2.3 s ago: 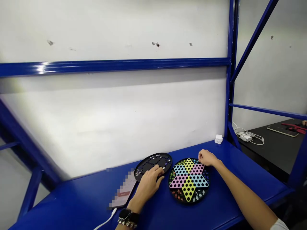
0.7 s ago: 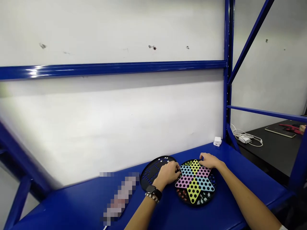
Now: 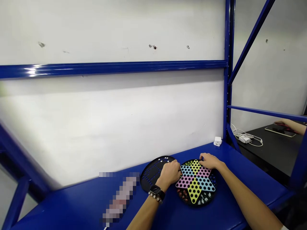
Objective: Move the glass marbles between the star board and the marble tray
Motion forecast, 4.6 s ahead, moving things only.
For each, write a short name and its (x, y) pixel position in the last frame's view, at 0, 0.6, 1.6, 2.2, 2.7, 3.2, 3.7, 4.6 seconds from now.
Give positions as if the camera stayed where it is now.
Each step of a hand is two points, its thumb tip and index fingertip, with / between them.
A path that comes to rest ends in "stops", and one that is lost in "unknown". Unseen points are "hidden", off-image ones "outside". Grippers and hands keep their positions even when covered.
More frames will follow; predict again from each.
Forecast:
left hand: (178, 171)/(179, 172) (169, 171)/(170, 170) (176, 175)/(178, 174) (173, 169)/(174, 168) (179, 172)/(181, 171) (179, 172)/(180, 173) (167, 175)/(169, 175) (181, 175)/(181, 175)

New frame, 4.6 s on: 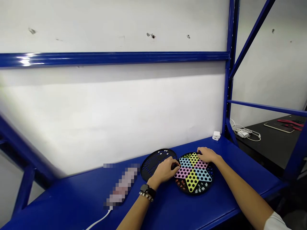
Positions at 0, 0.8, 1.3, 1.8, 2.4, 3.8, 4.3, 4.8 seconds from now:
left hand: (179, 167)/(179, 167) (175, 162)/(174, 163) (164, 170)/(164, 170) (165, 168)/(166, 166) (173, 172)/(176, 171) (174, 163)/(175, 160) (178, 164)/(178, 164) (162, 163)/(164, 162)

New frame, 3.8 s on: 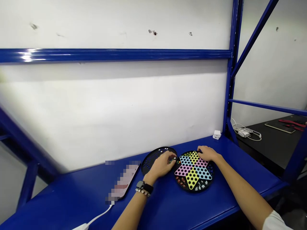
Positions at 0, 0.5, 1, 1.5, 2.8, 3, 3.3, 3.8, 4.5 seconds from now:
left hand: (174, 161)/(176, 158) (178, 162)/(178, 162) (163, 160)/(164, 159) (163, 162)/(166, 160) (178, 162)/(179, 161) (178, 161)/(178, 162) (170, 160)/(169, 162) (170, 167)/(172, 167) (177, 177)/(175, 178)

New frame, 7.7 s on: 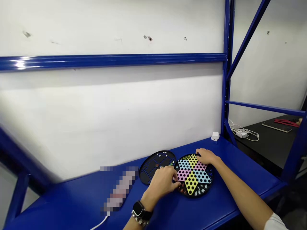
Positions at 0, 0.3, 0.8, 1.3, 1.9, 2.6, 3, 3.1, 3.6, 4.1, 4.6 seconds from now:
red glass marble: hidden hidden (158, 163) (154, 169) stops
left hand: (178, 182)/(175, 182) (177, 183)/(175, 185) (159, 163)/(157, 167) (153, 168)/(153, 170) (176, 181)/(177, 181) (177, 188)/(176, 190) (175, 184)/(175, 186) (177, 186)/(176, 187) (175, 184)/(173, 189) (159, 161)/(157, 163) (162, 161)/(161, 163)

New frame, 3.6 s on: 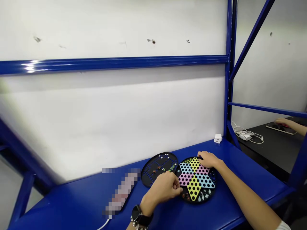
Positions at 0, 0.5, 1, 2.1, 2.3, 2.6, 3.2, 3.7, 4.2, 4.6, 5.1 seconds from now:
red glass marble: hidden hidden hidden hidden (174, 163) (168, 157) stops
red glass marble: hidden hidden hidden hidden hidden hidden hidden hidden (171, 168) (157, 163) (159, 162)
left hand: (178, 188)/(176, 193) (161, 163)/(160, 166) (164, 163)/(164, 165) (183, 192)/(181, 192) (174, 165)/(173, 167) (166, 158)/(166, 158) (174, 161)/(174, 162) (183, 188)/(183, 188) (169, 170)/(169, 171) (156, 163)/(156, 163) (159, 160)/(159, 161)

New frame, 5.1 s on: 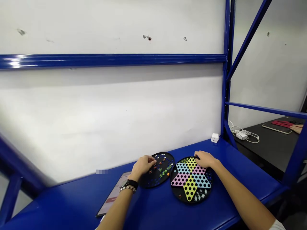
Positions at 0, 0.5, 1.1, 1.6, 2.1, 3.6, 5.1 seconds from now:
red glass marble: (180, 196) (181, 194) (157, 166) (146, 175) (147, 174) (147, 174) hidden
left hand: (155, 160)/(155, 162) (181, 195)/(182, 197) (157, 168)/(156, 168) (146, 177)/(144, 176) (147, 176)/(146, 174) (183, 160)/(187, 160) unknown

